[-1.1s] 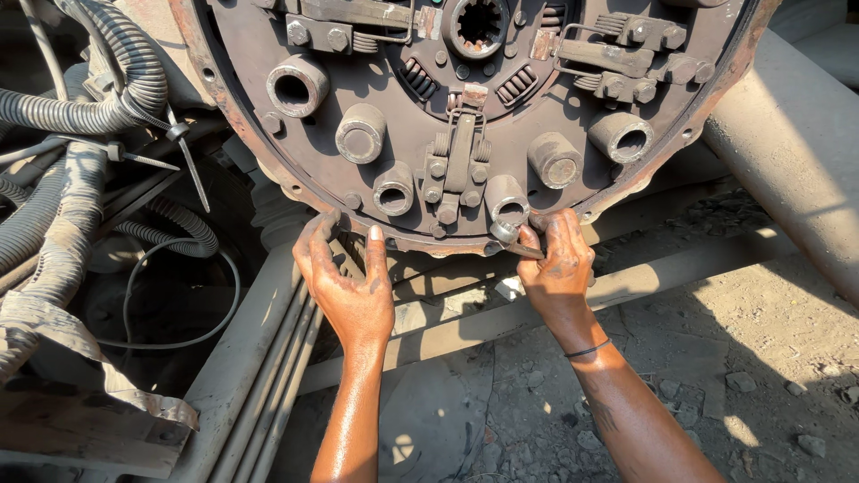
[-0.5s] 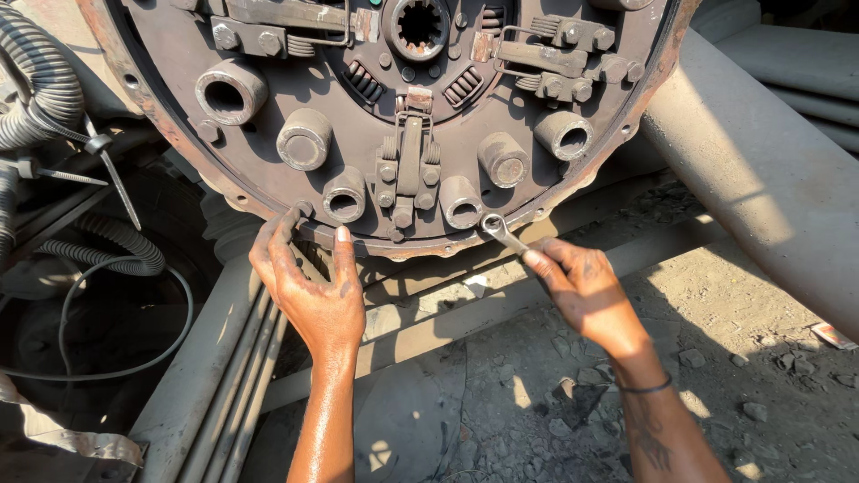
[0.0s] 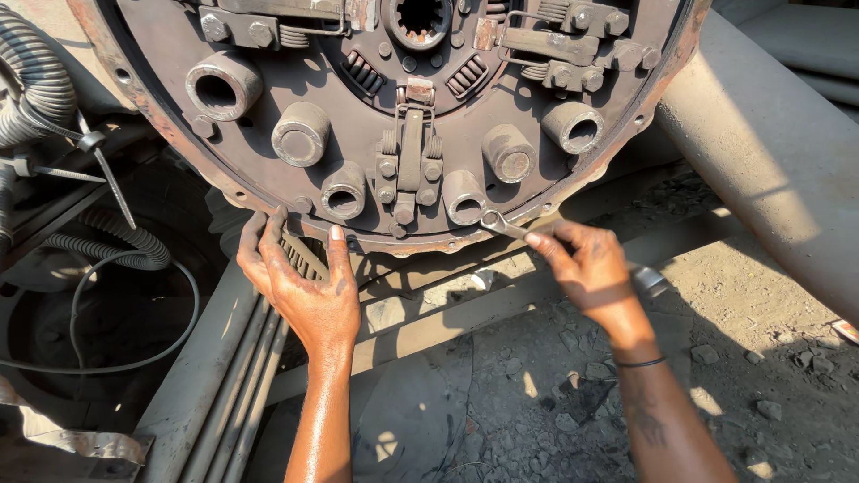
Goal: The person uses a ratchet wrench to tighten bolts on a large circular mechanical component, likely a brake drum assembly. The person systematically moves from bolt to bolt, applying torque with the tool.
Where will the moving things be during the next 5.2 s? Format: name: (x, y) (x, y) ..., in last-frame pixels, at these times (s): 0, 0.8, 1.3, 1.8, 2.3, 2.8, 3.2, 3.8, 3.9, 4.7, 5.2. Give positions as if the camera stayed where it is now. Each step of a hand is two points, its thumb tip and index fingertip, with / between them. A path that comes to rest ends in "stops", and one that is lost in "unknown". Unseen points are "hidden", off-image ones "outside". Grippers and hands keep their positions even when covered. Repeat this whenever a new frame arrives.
long steel ring wrench: (569, 251) (579, 247) (568, 261) (509, 277) (521, 285) (499, 293) (562, 271) (535, 278) (535, 276) (521, 280) (505, 280)
left hand: (339, 232)/(282, 210) (486, 231)/(349, 188) (496, 227)/(356, 192) (496, 223)/(353, 193) (500, 219)/(358, 195) (504, 228)/(362, 186) (501, 226)/(359, 189) (490, 235)/(362, 211) (491, 239)/(374, 220) (491, 236)/(381, 216) (511, 214)/(377, 189)
right hand: (507, 225)/(512, 230) (533, 235)/(542, 233) (559, 258)/(585, 281) (502, 263)/(504, 299) (739, 213)/(638, 219) (481, 292)/(483, 320) (565, 281)/(574, 286) (675, 256)/(629, 263) (762, 220)/(683, 229) (571, 281)/(531, 266) (698, 246)/(617, 208)

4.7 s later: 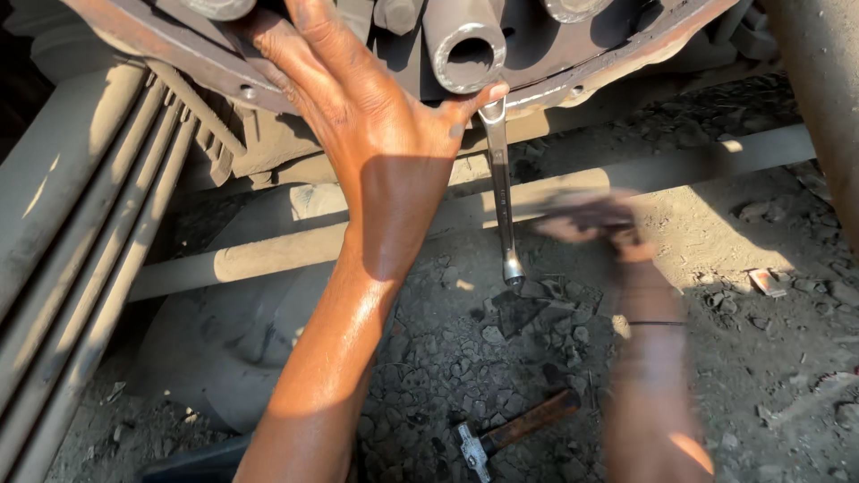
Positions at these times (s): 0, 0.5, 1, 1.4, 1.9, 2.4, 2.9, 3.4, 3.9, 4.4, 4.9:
long steel ring wrench: (503, 195) (484, 193) (474, 200) (451, 207) (483, 192) (548, 168) (554, 205) (578, 194) (615, 152) (597, 164) (623, 169)
left hand: (468, 122)/(295, 41) (504, 94)/outside (497, 93)/outside (499, 109)/outside (472, 113)/outside (467, 113)/outside (462, 108)/outside (465, 148)/outside (451, 128)/outside (457, 128)/outside (382, 157)/(259, 102)
right hand: (570, 208)/(508, 175) (776, 191)/(647, 114) (572, 207)/(513, 158) (422, 185)/(373, 168) (479, 187)/(477, 223) (577, 178)/(591, 194) (585, 229)/(595, 231) (607, 213)/(615, 231) (635, 180)/(634, 229) (600, 196)/(584, 235) (614, 204)/(597, 237)

